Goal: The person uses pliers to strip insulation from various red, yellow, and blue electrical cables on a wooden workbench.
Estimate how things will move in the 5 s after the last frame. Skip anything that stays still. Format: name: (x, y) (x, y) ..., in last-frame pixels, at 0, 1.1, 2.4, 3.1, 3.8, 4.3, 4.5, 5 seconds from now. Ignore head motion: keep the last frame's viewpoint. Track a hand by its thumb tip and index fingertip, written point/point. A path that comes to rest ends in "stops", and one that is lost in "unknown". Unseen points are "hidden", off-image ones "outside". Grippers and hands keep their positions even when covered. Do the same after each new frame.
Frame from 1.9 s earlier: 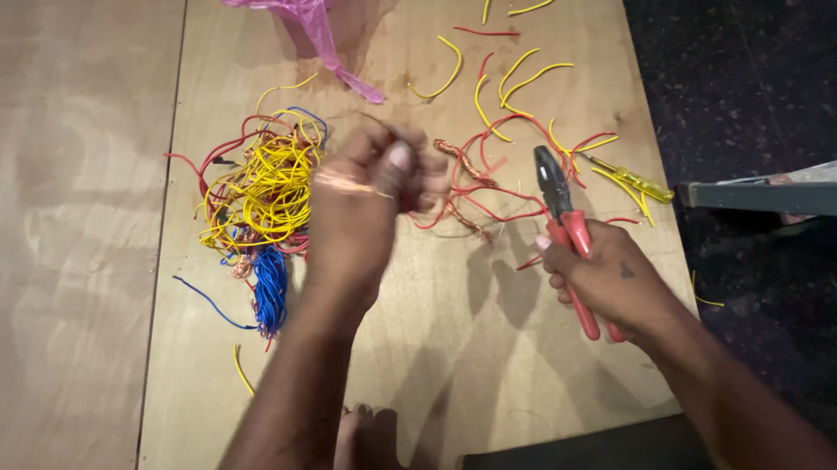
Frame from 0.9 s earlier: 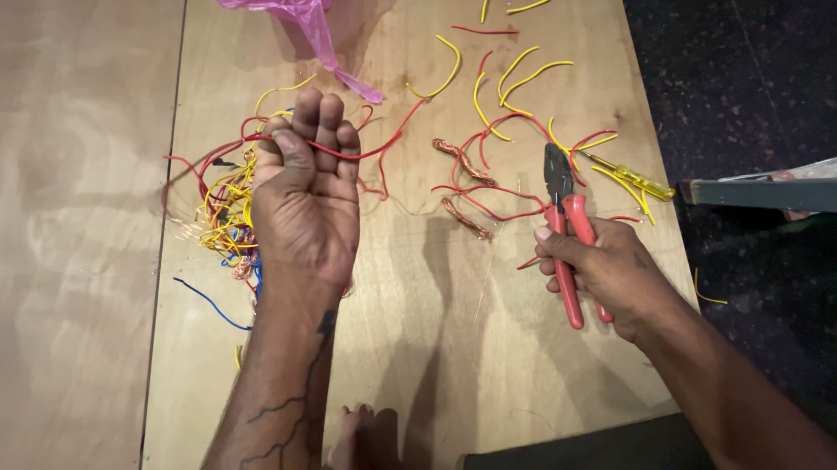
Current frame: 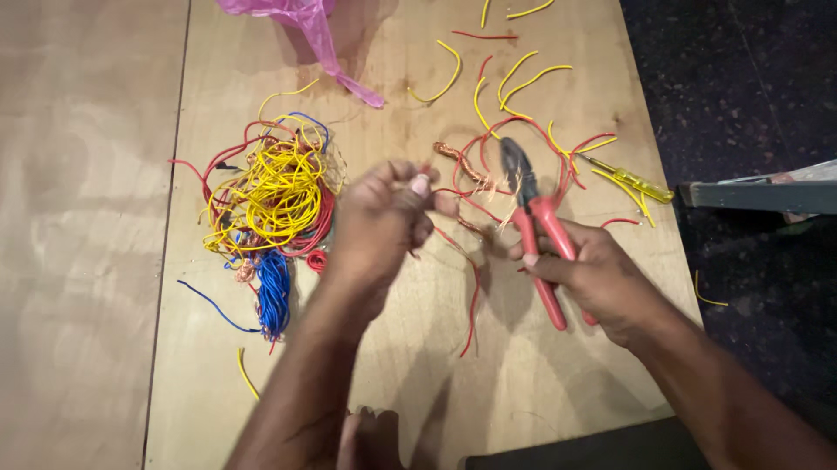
red-handled pliers: (534, 219) (506, 235) (507, 236) (521, 246) (703, 157) (606, 219) (576, 233) (558, 266)
red wire with bare copper end: (425, 196) (444, 218) (444, 219) (464, 238) (403, 224) (357, 195) (379, 201) (445, 222)
left hand: (423, 176)/(434, 173) (448, 203)/(463, 216) (447, 197)/(462, 210) (469, 215)/(480, 230) (412, 203)/(423, 211) (348, 165)/(363, 177) (375, 171)/(389, 184) (447, 207)/(459, 218)
right hand: (527, 257)/(512, 233) (512, 279)/(502, 246) (506, 277)/(500, 253) (511, 265)/(510, 284) (679, 166)/(671, 166) (626, 238)/(588, 256) (567, 240)/(558, 257) (546, 290)/(564, 306)

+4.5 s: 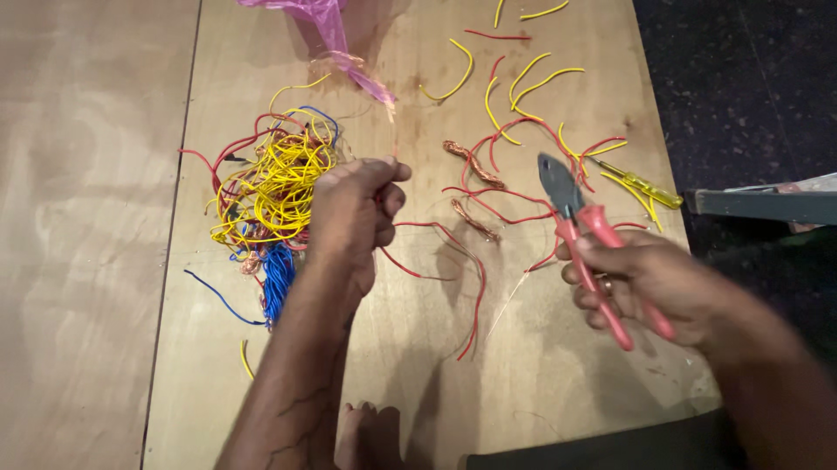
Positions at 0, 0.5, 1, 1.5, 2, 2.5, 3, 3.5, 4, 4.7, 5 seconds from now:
red-handled pliers: (585, 232) (565, 264) (541, 250) (537, 247) (539, 247) (536, 246) (537, 247) (527, 250) (557, 227) (549, 236) (547, 232)
red wire with bare copper end: (388, 193) (453, 217) (470, 226) (470, 227) (472, 228) (473, 228) (475, 228) (476, 231) (503, 262) (484, 233) (491, 235)
left hand: (385, 163)/(399, 177) (456, 202)/(468, 213) (474, 211)/(484, 228) (474, 212)/(485, 226) (474, 215)/(485, 225) (474, 212)/(485, 226) (472, 207)/(484, 223) (478, 211)/(489, 227) (531, 271)/(532, 273) (483, 217)/(494, 234) (491, 223)/(502, 237)
right hand: (576, 239)/(565, 256) (552, 288)/(569, 305) (529, 279)/(526, 276) (524, 275)/(523, 267) (524, 273)/(523, 270) (523, 272)/(518, 267) (521, 274)/(517, 262) (514, 272)/(508, 275) (553, 213)/(531, 238) (547, 256)/(534, 258) (544, 258)/(532, 253)

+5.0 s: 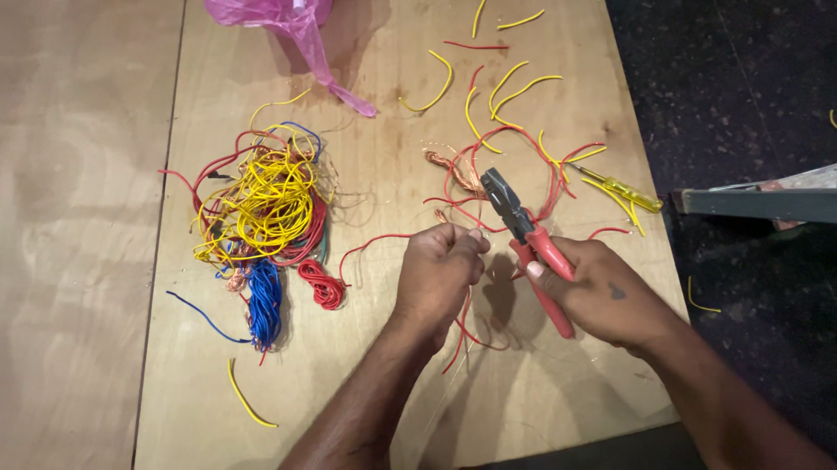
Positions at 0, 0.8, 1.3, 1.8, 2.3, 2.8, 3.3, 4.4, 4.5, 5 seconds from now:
red-handled pliers: (531, 244) (567, 218) (697, 165) (593, 229) (560, 249) (522, 262) (519, 261) (508, 268) (507, 270) (636, 187)
red wire with bare copper end: (476, 249) (481, 257) (404, 239) (358, 215) (423, 226) (452, 244) (458, 243) (460, 247) (461, 249) (522, 284)
left hand: (475, 238)/(487, 251) (476, 246)/(488, 256) (414, 221)/(418, 232) (354, 196)/(362, 197) (421, 203)/(434, 218) (449, 228)/(463, 240) (453, 227)/(468, 238) (457, 225)/(469, 241) (457, 230)/(468, 246) (518, 284)/(527, 292)
right hand: (529, 270)/(518, 265) (541, 236)/(539, 234) (665, 170)/(668, 164) (600, 247)/(581, 271) (546, 273)/(549, 273) (521, 288)/(508, 274) (507, 286)/(508, 277) (503, 294)/(494, 294) (497, 288)/(493, 300) (618, 193)/(608, 191)

